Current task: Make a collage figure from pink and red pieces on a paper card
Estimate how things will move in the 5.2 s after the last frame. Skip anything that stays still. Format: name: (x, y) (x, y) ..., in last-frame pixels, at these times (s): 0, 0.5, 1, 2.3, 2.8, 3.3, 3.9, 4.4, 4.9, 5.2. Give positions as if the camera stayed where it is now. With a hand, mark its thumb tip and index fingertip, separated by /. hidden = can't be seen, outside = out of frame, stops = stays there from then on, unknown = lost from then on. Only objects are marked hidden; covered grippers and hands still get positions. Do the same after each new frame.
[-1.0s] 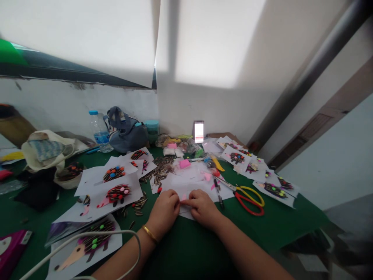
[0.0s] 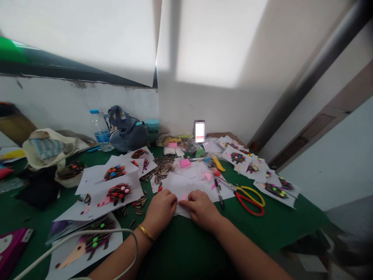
left hand: (175, 202)/(177, 204) (178, 203)/(179, 203) (175, 199)/(176, 203) (177, 192)/(176, 189) (177, 193)/(178, 190) (176, 191)/(177, 188) (177, 192)/(178, 191) (177, 192)/(178, 191) (178, 194)/(178, 194) (177, 193)/(179, 188)
right hand: (192, 209)/(179, 203) (194, 209)/(181, 201) (194, 209)/(181, 202) (193, 208)/(181, 198) (192, 207)/(181, 197) (193, 204)/(183, 194) (194, 202)/(184, 195) (193, 206)/(182, 197) (196, 201)/(185, 192) (200, 194)/(191, 186)

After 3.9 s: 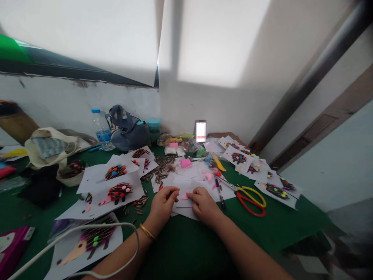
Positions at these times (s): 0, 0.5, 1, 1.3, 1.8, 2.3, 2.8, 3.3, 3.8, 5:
small bag of pink clay: (210, 177) (210, 177) (210, 177) (210, 177) (210, 177) (205, 175) (187, 192) (185, 195) stops
left hand: (178, 192)/(179, 191) (178, 192)/(179, 190) (179, 193)/(179, 194) (178, 193)/(180, 188) (183, 196)/(186, 193) (180, 195)/(179, 192) (179, 195)/(181, 191) (178, 195)/(179, 193) (180, 198)/(184, 194) (183, 199)/(187, 194)
right hand: (194, 202)/(185, 195) (194, 205)/(183, 197) (197, 201)/(186, 191) (200, 194)/(192, 186) (198, 192)/(192, 182) (205, 175)/(204, 176) (192, 192)/(185, 189) (188, 195)/(185, 197) stops

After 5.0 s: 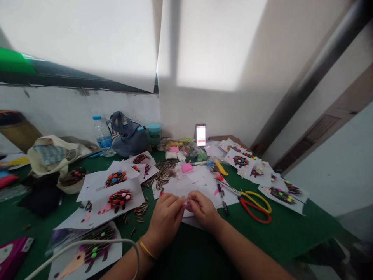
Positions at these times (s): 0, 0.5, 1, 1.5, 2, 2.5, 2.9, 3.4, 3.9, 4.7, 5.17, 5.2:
small bag of pink clay: (188, 205) (193, 204) (204, 180) (211, 178) stops
left hand: (185, 206)/(189, 201) (183, 207)/(189, 205) (178, 202)/(181, 200) (177, 200)/(180, 198) (183, 210)/(190, 204) (186, 216)/(193, 207) (184, 217)/(192, 204) (184, 218)/(191, 201) stops
right hand: (190, 201)/(187, 202) (186, 209)/(183, 196) (203, 184)/(199, 176) (222, 177)/(223, 172) (221, 176)/(220, 173) (221, 177)/(219, 172) (213, 181)/(210, 173) (202, 189)/(199, 188) stops

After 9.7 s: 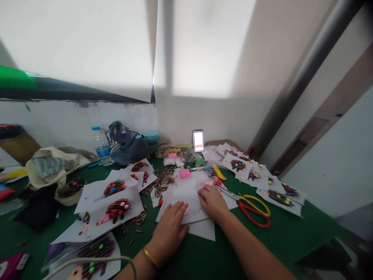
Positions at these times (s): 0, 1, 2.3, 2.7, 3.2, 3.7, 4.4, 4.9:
small bag of red clay: (218, 183) (218, 183) (218, 181) (202, 191) (186, 212) (188, 208) (187, 209) (190, 212)
left hand: (183, 226)/(189, 205) (184, 225)/(189, 205) (185, 226)/(187, 205) (185, 213)/(185, 203) (185, 212)/(183, 208) (180, 210)/(180, 203) (179, 205)/(179, 206) (184, 210)/(183, 210)

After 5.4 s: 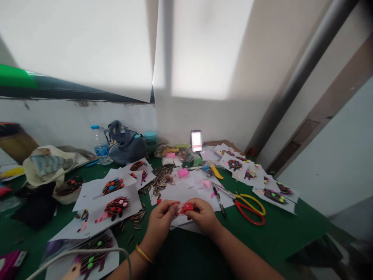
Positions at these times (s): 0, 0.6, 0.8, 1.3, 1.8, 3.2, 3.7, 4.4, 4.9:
small bag of red clay: (185, 208) (189, 210) (185, 210) (186, 211) (188, 212) (194, 231) (198, 213) (229, 189) hidden
left hand: (178, 206)/(180, 205) (184, 209)/(184, 209) (178, 204)/(179, 205) (179, 206)/(177, 205) (182, 209)/(181, 211) (191, 230)/(193, 232) (180, 211)/(181, 207) (186, 224)/(191, 208) (187, 223)/(190, 208)
right hand: (184, 212)/(185, 210) (183, 210)/(185, 216) (182, 219)/(181, 209) (183, 213)/(185, 218) (182, 216)/(183, 214) (195, 230)/(196, 230) (200, 209)/(200, 213) (228, 186)/(229, 182) (218, 179)/(217, 172)

